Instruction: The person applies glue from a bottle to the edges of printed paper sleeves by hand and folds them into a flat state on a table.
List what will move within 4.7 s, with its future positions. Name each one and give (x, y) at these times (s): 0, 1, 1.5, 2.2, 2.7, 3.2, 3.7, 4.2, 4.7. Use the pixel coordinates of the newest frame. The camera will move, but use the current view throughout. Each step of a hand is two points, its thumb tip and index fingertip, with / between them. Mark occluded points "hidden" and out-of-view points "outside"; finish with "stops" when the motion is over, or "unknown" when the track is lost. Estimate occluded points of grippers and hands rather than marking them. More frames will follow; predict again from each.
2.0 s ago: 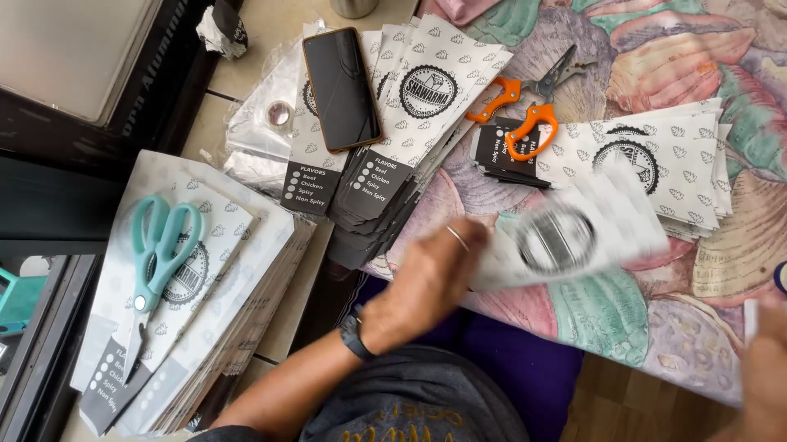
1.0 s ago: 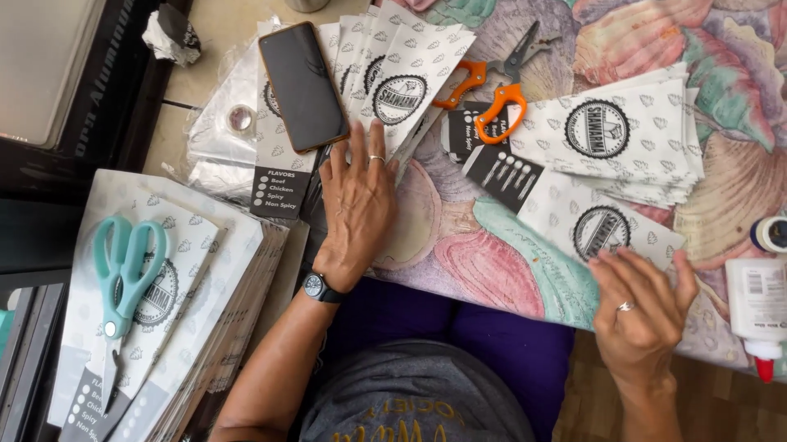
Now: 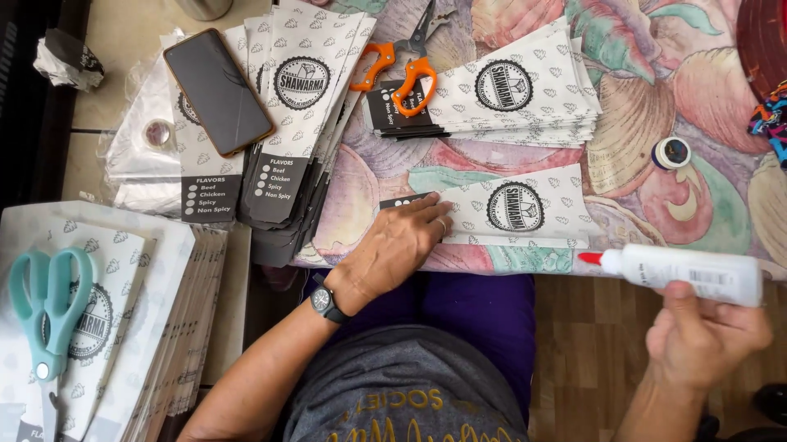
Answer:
white glue bottle with red nozzle: (682, 271) (549, 246) (479, 231) (573, 291) (591, 287) (663, 187) (633, 217) (633, 217) (656, 221)
printed shawarma paper sleeve: (492, 209) (491, 210) (488, 199) (488, 217) (485, 218) (360, 122) (303, 102) (297, 97) (295, 96)
printed shawarma paper sleeve: (483, 91) (483, 91) (483, 91) (483, 91) (483, 91) (483, 91) (481, 90) (476, 208) (482, 213)
left hand: (438, 228)/(449, 219) (445, 191)/(421, 200) (446, 195)/(440, 200) (426, 264)/(445, 240) (461, 268)/(458, 228) (319, 148)/(314, 143) (333, 152)/(291, 133) (314, 148)/(297, 126) (429, 238)/(436, 225)
right hand: (675, 280)/(710, 268) (549, 249)/(573, 238) (493, 243)/(522, 217) (588, 283)/(573, 245) (614, 279)/(595, 244) (634, 184)/(649, 192) (502, 134)/(489, 111) (503, 245)/(498, 227) (647, 236)/(670, 228)

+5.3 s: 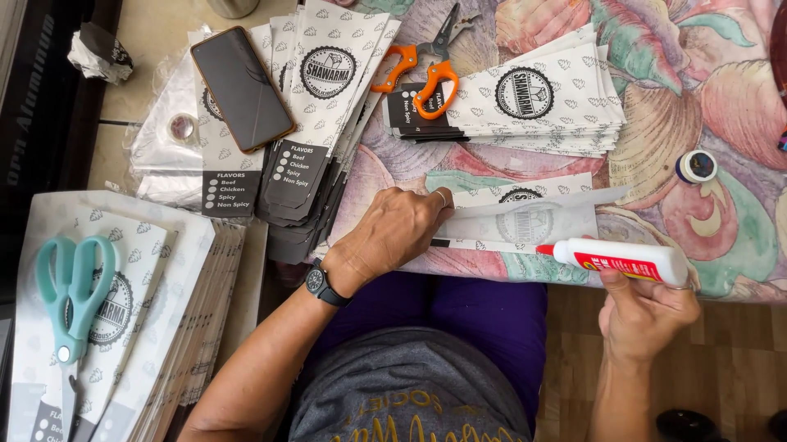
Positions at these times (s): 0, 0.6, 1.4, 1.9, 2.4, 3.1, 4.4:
white glue bottle with red nozzle: (619, 260) (639, 262) (502, 263) (638, 292) (657, 276) (692, 247) (723, 281)
printed shawarma paper sleeve: (504, 215) (501, 216) (494, 216) (500, 222) (479, 231) (357, 100) (343, 94)
printed shawarma paper sleeve: (504, 96) (504, 96) (504, 96) (504, 96) (504, 96) (512, 109) (511, 221)
left hand: (444, 209)/(434, 212) (447, 203)/(433, 205) (446, 231)/(449, 219) (451, 267)/(460, 238) (422, 257)/(443, 249) (358, 150)/(317, 139) (464, 257)/(474, 232)
right hand: (611, 268)/(642, 263) (624, 265)/(652, 277) (500, 275)/(506, 235) (651, 297)/(655, 277) unknown

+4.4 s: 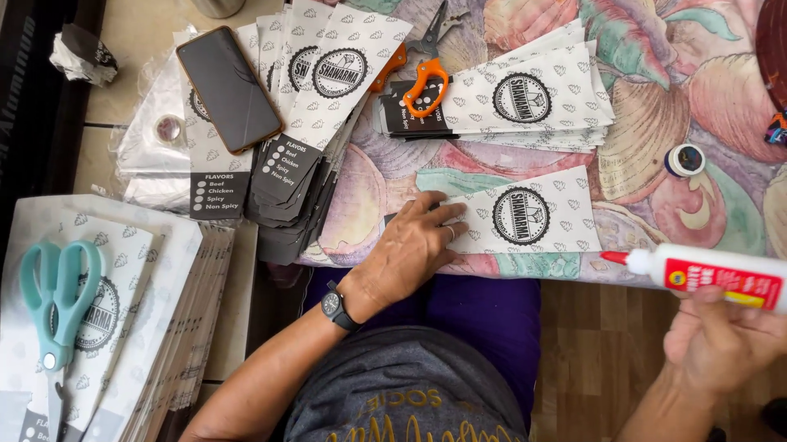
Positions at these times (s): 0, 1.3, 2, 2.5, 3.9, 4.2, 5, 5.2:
white glue bottle with red nozzle: (707, 274) (519, 253) (504, 283) (695, 271) (700, 249) (698, 260) (614, 253) (638, 256)
printed shawarma paper sleeve: (498, 219) (503, 216) (501, 219) (496, 226) (333, 92) stops
printed shawarma paper sleeve: (500, 101) (500, 101) (500, 101) (500, 101) (500, 101) (500, 213) stops
left hand: (453, 255)/(461, 230) (455, 205)/(441, 208) (447, 274)/(469, 243) (451, 267)/(464, 249) (368, 175)/(365, 139) (456, 239)/(459, 219) (451, 212)/(441, 215) (450, 206)/(440, 205)
right hand: (705, 281)/(757, 268) (516, 262)/(548, 248) (521, 291)/(518, 244) (694, 261)/(703, 253) (623, 239)/(627, 222) (688, 250)/(723, 232) (606, 261)/(660, 245) (631, 260)/(679, 250)

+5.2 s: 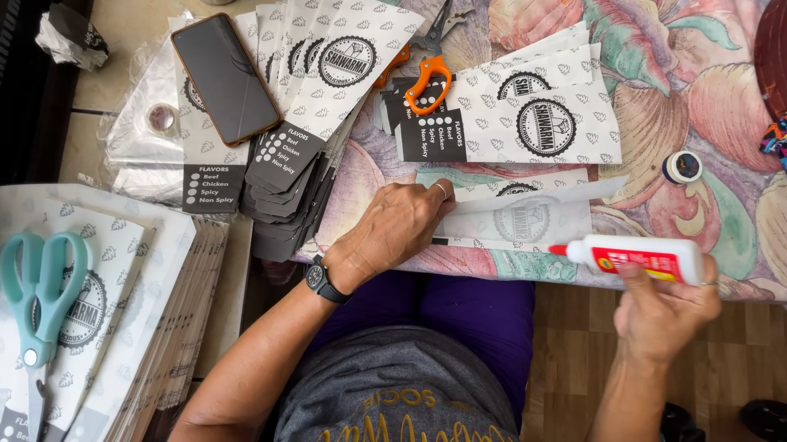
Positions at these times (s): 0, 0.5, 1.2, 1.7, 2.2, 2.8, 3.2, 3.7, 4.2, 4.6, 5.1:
white glue bottle with red nozzle: (633, 259) (656, 260) (482, 243) (669, 243) (665, 251) stops
left hand: (449, 204)/(438, 203) (448, 198)/(436, 197) (451, 194)/(440, 197) (452, 238)/(450, 230) (409, 248)/(425, 234) (413, 249)/(423, 238) (414, 247)/(424, 239) (421, 263)/(435, 243) (430, 255)/(430, 245) (467, 217)/(472, 203) (434, 238)/(391, 187)
right hand: (626, 262)/(674, 254) (644, 261)/(690, 272) (470, 253)/(510, 236) (672, 235)/(706, 224) (551, 254)/(547, 247) (553, 247)/(549, 250) (554, 246)/(551, 249) (526, 270)/(521, 237) (497, 242)/(505, 229) (497, 245)/(497, 186) (534, 244)/(569, 170)

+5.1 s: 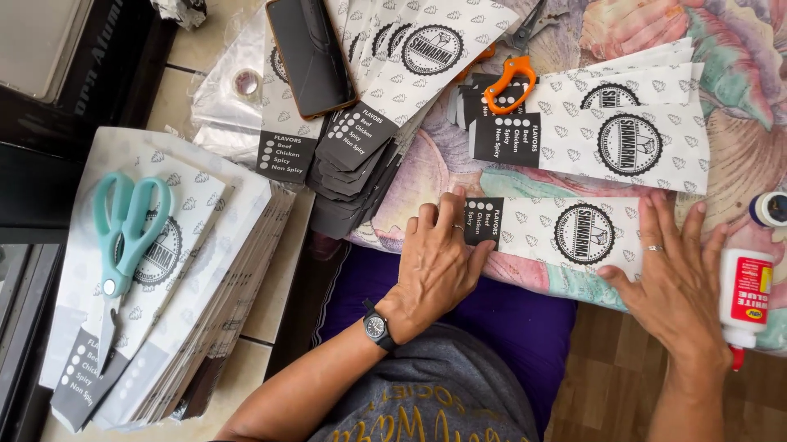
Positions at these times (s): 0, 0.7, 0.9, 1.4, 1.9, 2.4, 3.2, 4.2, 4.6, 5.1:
white glue bottle with red nozzle: (745, 296) (745, 296) (745, 296) (745, 296) (745, 296) (745, 296) (754, 275) outside (760, 335) (745, 318)
printed shawarma paper sleeve: (556, 231) (561, 227) (558, 228) (557, 229) (548, 225) (493, 139) (398, 79) stops
printed shawarma paper sleeve: (596, 144) (596, 144) (596, 144) (596, 144) (596, 144) (603, 162) (540, 244) (553, 239) (556, 236) (556, 233)
left hand: (492, 242)/(458, 184) (495, 244)/(459, 186) (493, 246)/(460, 185) (529, 244)/(530, 196) (517, 266)/(530, 217) (423, 149)/(426, 140) (405, 142)/(395, 101) (507, 254)/(512, 247) (501, 233)/(506, 239) (516, 214)/(499, 215)
right hand: (598, 264)/(649, 193) (629, 232)/(670, 196) (592, 256)/(651, 208) (615, 262)/(662, 218) (694, 226)/(692, 204) (640, 187)/(620, 184) (701, 276)/(715, 262) outside (736, 335)/outside (728, 318)/(785, 344)

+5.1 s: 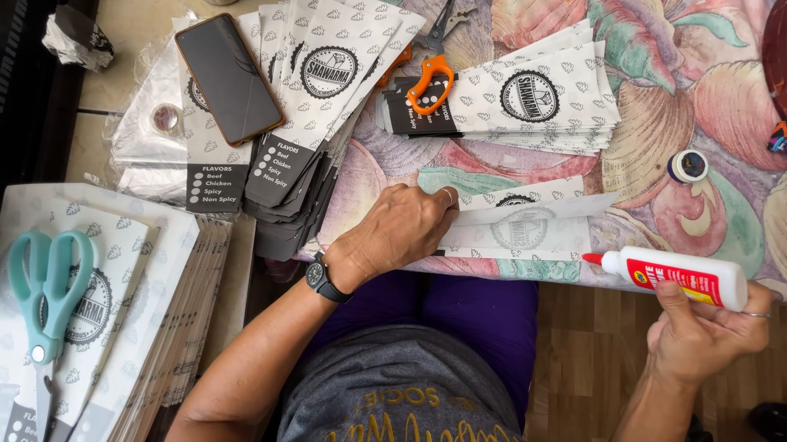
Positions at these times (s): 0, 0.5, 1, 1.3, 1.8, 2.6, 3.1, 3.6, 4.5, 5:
white glue bottle with red nozzle: (674, 276) (525, 259) (537, 248) (666, 244) (684, 240) stops
printed shawarma paper sleeve: (498, 221) (501, 216) (505, 213) (495, 228) (517, 261) (523, 236) (488, 224) (487, 224) (488, 223) (495, 219)
left hand: (453, 210)/(438, 212) (450, 203)/(436, 207) (450, 215)/(443, 212) (456, 275)/(458, 234) (461, 267)/(460, 263) (460, 239)/(473, 232) (468, 282)/(482, 244) (466, 290)/(487, 249) (471, 289)/(484, 247) (498, 247)/(506, 201)
right hand: (664, 278)/(715, 293) (524, 267)/(563, 256) (533, 262)/(579, 234) (679, 236)/(721, 218) (577, 277)/(590, 264) (624, 248)/(611, 257) (543, 264)/(540, 259) (522, 257)/(512, 211) (544, 225)/(566, 175) (518, 237)/(547, 184)

